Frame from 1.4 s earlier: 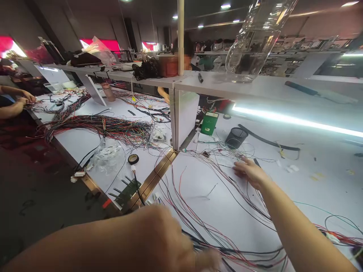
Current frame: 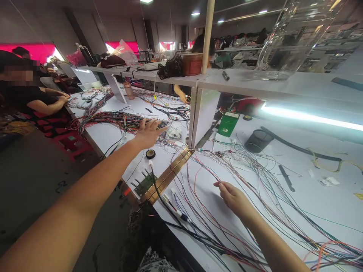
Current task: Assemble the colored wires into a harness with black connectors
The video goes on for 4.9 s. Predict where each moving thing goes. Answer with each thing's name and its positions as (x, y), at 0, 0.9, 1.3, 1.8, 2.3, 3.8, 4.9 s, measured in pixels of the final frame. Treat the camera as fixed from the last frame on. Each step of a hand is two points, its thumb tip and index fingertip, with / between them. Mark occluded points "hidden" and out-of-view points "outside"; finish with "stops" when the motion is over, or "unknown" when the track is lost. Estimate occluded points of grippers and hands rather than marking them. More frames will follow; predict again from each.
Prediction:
colored wire harness: (241, 215) (262, 223) (261, 224) (247, 220) (247, 219) (254, 224) (251, 219)
left hand: (161, 138)/(170, 132) (247, 199)/(243, 202) (232, 181)/(234, 193) (170, 143)/(172, 143) (174, 139)/(176, 140) (211, 157)/(211, 159) (250, 189)/(245, 185)
right hand: (219, 183)/(214, 186) (247, 209)/(247, 211) (254, 204)/(254, 209) (248, 205)/(248, 208) (249, 205)/(249, 206) (254, 206)/(254, 209) (252, 211)/(252, 208)

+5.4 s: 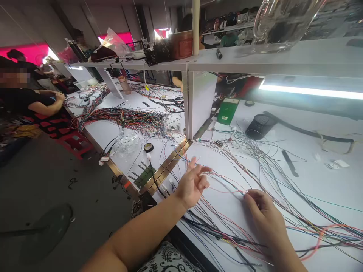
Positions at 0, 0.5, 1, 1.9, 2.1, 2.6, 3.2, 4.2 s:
colored wire harness: (245, 206) (252, 208) (245, 205) (245, 206) (245, 206) (246, 205) (245, 208) (249, 206)
left hand: (202, 166)/(202, 159) (210, 172)/(208, 172) (212, 173)/(211, 166) (200, 165)/(197, 163) (199, 163)/(196, 163) (203, 162)/(203, 162) (230, 197)/(233, 206) (213, 225)/(217, 222)
right hand: (247, 197)/(249, 195) (256, 198)/(257, 194) (243, 196)/(248, 187) (244, 197)/(244, 199) (246, 197)/(245, 198) (249, 198)/(248, 200) (248, 194)/(249, 198) (251, 189)/(251, 192)

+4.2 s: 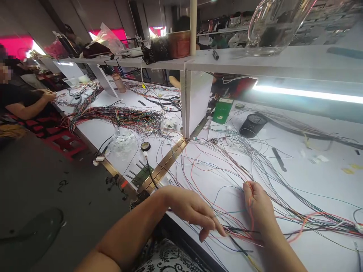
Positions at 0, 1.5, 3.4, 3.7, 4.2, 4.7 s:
colored wire harness: (243, 200) (240, 197) (241, 211) (210, 206) (217, 202) (214, 201)
small white connector: (168, 178) hidden hidden hidden (168, 179) (170, 187)
right hand: (245, 185)/(245, 188) (169, 199)/(164, 194) (168, 221)/(166, 215) (173, 211)/(174, 215) (183, 194)/(185, 196) (186, 193)/(189, 196)

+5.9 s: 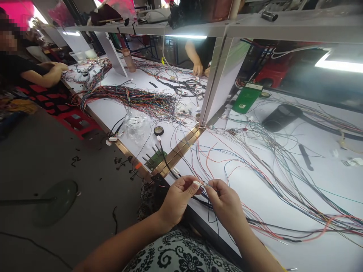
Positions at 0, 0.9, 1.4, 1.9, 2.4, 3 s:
colored wire harness: (241, 195) (243, 195) (243, 194) (243, 193) (244, 191) (255, 192)
right hand: (206, 186)/(208, 193) (213, 183)/(212, 184) (212, 194)/(209, 194) (208, 192)/(207, 194) (204, 193)/(206, 199) (205, 192)/(202, 193)

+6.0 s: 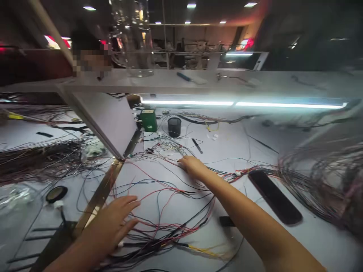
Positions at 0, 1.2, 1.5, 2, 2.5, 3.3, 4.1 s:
colored wire harness: (181, 193) (182, 190) (185, 192) (186, 192) (183, 191) (183, 190) (177, 185)
left hand: (138, 212)/(135, 198) (172, 172)/(173, 169) (169, 169)/(170, 166) (169, 174)/(172, 175) (166, 174)/(168, 176) (165, 174)/(166, 174) (152, 160)/(155, 155)
right hand: (185, 166)/(178, 163) (183, 163)/(181, 160) (191, 174)/(189, 173) (206, 172)/(202, 171) (206, 181)/(208, 184) (196, 176)/(193, 177) (158, 172)/(160, 164)

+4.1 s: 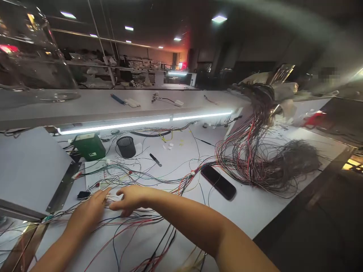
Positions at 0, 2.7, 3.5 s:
colored wire harness: (142, 215) outside outside
right hand: (110, 213)/(114, 200) outside (90, 245)/(79, 249)

